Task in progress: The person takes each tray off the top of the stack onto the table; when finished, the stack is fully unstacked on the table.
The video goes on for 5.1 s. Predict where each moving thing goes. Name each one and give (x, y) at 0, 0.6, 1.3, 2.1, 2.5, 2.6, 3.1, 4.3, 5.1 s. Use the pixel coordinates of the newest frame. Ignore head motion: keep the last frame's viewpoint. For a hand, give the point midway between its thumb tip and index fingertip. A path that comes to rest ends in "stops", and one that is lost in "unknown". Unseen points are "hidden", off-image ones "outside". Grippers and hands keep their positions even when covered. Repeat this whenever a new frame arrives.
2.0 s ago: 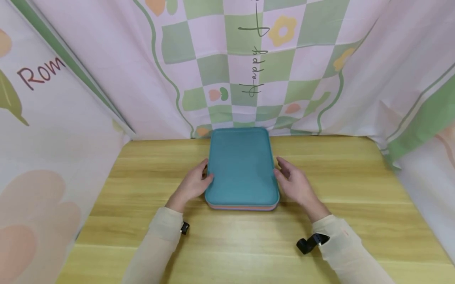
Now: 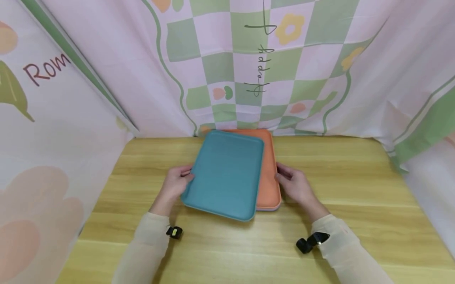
teal tray: (225, 174) (208, 170) (185, 168) (162, 169) (158, 169) stops
left hand: (203, 170) (186, 169) (164, 170) (142, 172) (136, 171) (136, 171) (135, 173) (136, 173) (150, 159)

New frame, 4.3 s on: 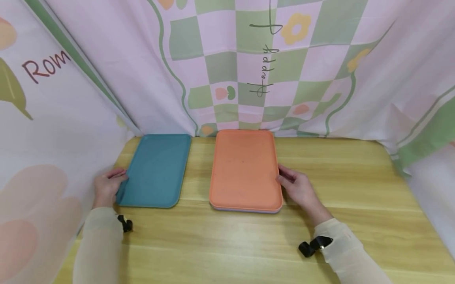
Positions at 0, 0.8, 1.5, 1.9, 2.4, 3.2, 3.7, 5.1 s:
orange tray: (246, 170) (246, 170) (246, 170) (246, 170) (246, 170) (243, 170) (231, 169) (214, 168)
lavender tray: (246, 211) (246, 211) (246, 211) (246, 211) (246, 211) (242, 211) (229, 211) (211, 209)
left hand: (136, 173) (151, 159) (184, 159) (205, 163) (222, 168) (219, 169) (208, 170) (193, 169)
right hand: (286, 169) (286, 170) (286, 169) (286, 169) (286, 170) (281, 171) (270, 171) (252, 171)

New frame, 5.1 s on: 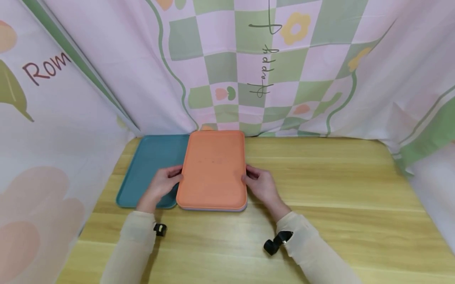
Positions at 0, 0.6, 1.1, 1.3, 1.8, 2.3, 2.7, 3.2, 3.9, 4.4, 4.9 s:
orange tray: (214, 169) (214, 169) (214, 168) (214, 169) (214, 169) (215, 168) (223, 168) (233, 168) (253, 169) (269, 169) (283, 171)
right hand: (253, 171) (253, 172) (253, 171) (252, 171) (254, 171) (255, 171) (263, 170) (274, 171) (295, 173) (310, 172) (324, 172)

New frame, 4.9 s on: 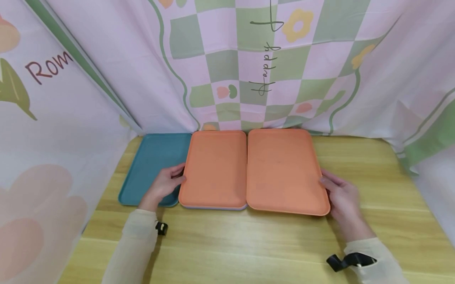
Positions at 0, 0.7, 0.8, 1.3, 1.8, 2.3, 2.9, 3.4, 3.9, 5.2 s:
right hand: (326, 171) (326, 171) (326, 172) (327, 175) (327, 176) (326, 175) (327, 171) (310, 167) (286, 166) (255, 167)

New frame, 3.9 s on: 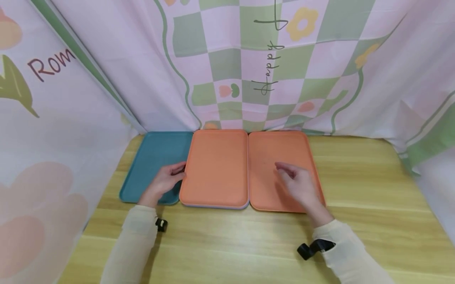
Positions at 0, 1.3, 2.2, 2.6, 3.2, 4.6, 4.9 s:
orange tray: (217, 167) (217, 167) (217, 166) (221, 166) (228, 166) (262, 167) (273, 168)
right hand: (287, 165) (256, 166) (256, 167) (262, 167) (268, 169) (306, 168) (316, 169)

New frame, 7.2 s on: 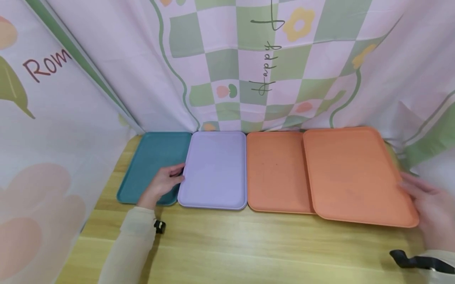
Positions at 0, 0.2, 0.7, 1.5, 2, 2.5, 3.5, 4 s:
orange tray: (353, 174) (358, 174) (363, 173) (355, 176) stops
right hand: (405, 178) (409, 177) (414, 175) (406, 172) (406, 174) (407, 170) (350, 165) (321, 164)

